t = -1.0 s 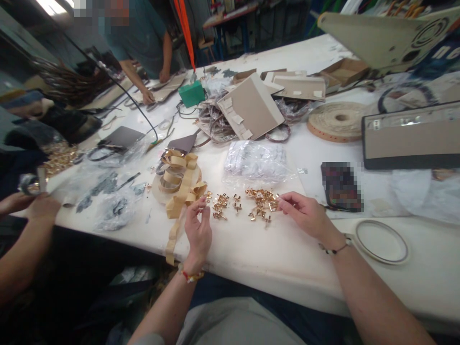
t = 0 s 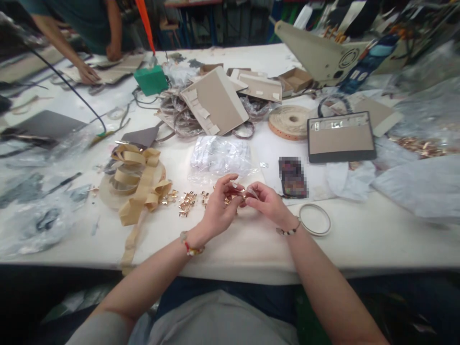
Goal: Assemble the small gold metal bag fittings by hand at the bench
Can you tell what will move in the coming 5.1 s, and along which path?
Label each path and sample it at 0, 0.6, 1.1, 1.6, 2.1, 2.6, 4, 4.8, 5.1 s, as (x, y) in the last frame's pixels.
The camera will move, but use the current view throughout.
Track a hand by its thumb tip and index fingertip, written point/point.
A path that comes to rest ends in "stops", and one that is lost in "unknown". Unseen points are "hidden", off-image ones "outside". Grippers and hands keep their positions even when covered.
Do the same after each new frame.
left hand: (241, 197)/(236, 177) (230, 191)/(233, 188) (234, 193)/(236, 190) (232, 197)/(239, 194) (234, 206)/(244, 196) (236, 206)/(245, 196) (238, 196)/(236, 200) (232, 194)/(228, 194) (240, 198)/(239, 198)

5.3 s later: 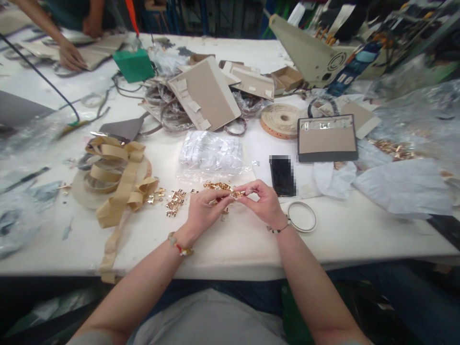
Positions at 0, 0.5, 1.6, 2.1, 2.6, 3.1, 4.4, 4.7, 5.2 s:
right hand: (237, 197)/(247, 195) (236, 200)/(245, 198) (237, 199)/(240, 207) (237, 200)/(246, 203) (237, 199)/(248, 197) stops

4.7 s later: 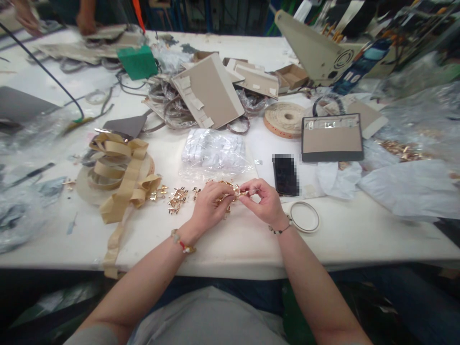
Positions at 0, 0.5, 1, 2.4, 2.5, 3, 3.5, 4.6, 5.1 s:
left hand: (233, 195)/(235, 196) (233, 196)/(233, 199) (234, 198)/(234, 197) (225, 188)/(226, 191) (227, 189)/(229, 191) (228, 191)/(231, 192) (229, 191)/(233, 191) (227, 193)/(236, 189) (231, 191)/(234, 190)
right hand: (240, 197)/(251, 196) (239, 197)/(249, 195) (244, 194)/(257, 190) stops

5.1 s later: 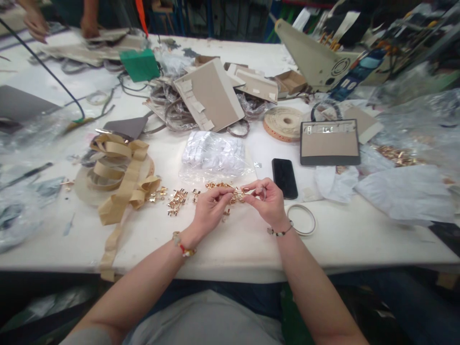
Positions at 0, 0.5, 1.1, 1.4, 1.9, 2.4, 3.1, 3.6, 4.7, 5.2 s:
left hand: (231, 193)/(234, 192) (232, 194)/(234, 193) (232, 197)/(237, 194) (231, 196)/(233, 198) (232, 195)/(233, 199) (229, 194)/(227, 190) (230, 197)/(232, 200) (231, 199)/(230, 202) (234, 197)/(232, 199) (238, 199)/(236, 196)

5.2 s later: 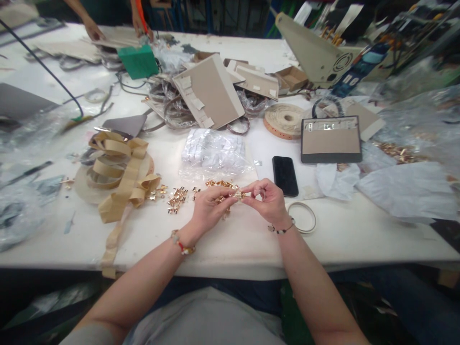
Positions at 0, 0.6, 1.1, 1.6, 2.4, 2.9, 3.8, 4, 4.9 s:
small gold metal fitting: (240, 195) (238, 198) (240, 196) (239, 195) (238, 197) (239, 193) (239, 196) (238, 195) (231, 189)
left hand: (238, 197)/(236, 194) (238, 200)/(233, 201) (239, 200)/(239, 195) (235, 200)/(239, 197) (237, 198)/(236, 200) (237, 197)/(232, 189) (236, 199)/(237, 197) (233, 197)/(236, 198) (226, 191)/(228, 191)
right hand: (241, 199)/(255, 196) (238, 202)/(252, 200) (240, 198)/(252, 194) (239, 199)/(250, 192) (237, 203)/(248, 198) (240, 196)/(253, 193) (242, 198)/(255, 192) (240, 198)/(254, 192) (249, 183)/(248, 189)

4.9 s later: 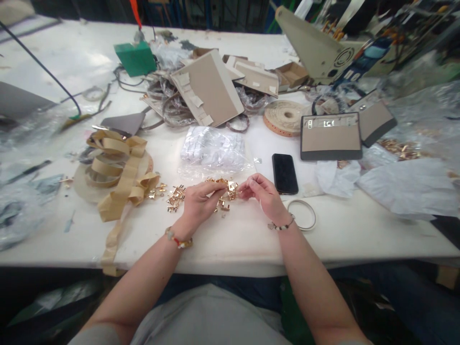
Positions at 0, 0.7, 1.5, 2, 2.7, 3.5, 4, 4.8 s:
small gold metal fitting: (231, 187) (224, 186) (237, 196) (239, 196) (183, 190) hidden hidden hidden
small gold metal fitting: hidden hidden hidden hidden (234, 191) (250, 190) (237, 190) (237, 192)
left hand: (225, 189)/(227, 188) (229, 189)/(221, 183) (235, 196)/(241, 192) (235, 201)/(237, 203) (182, 192)/(181, 168) (239, 197)/(252, 184) (231, 192)/(229, 183) (230, 194)/(234, 192)
right hand: (248, 181)/(248, 187) (239, 194)/(233, 176) (240, 197)/(236, 202) (241, 190)/(240, 196) (239, 191)/(237, 186) (235, 198)/(243, 189) (242, 192)/(253, 185) (241, 191)/(253, 185)

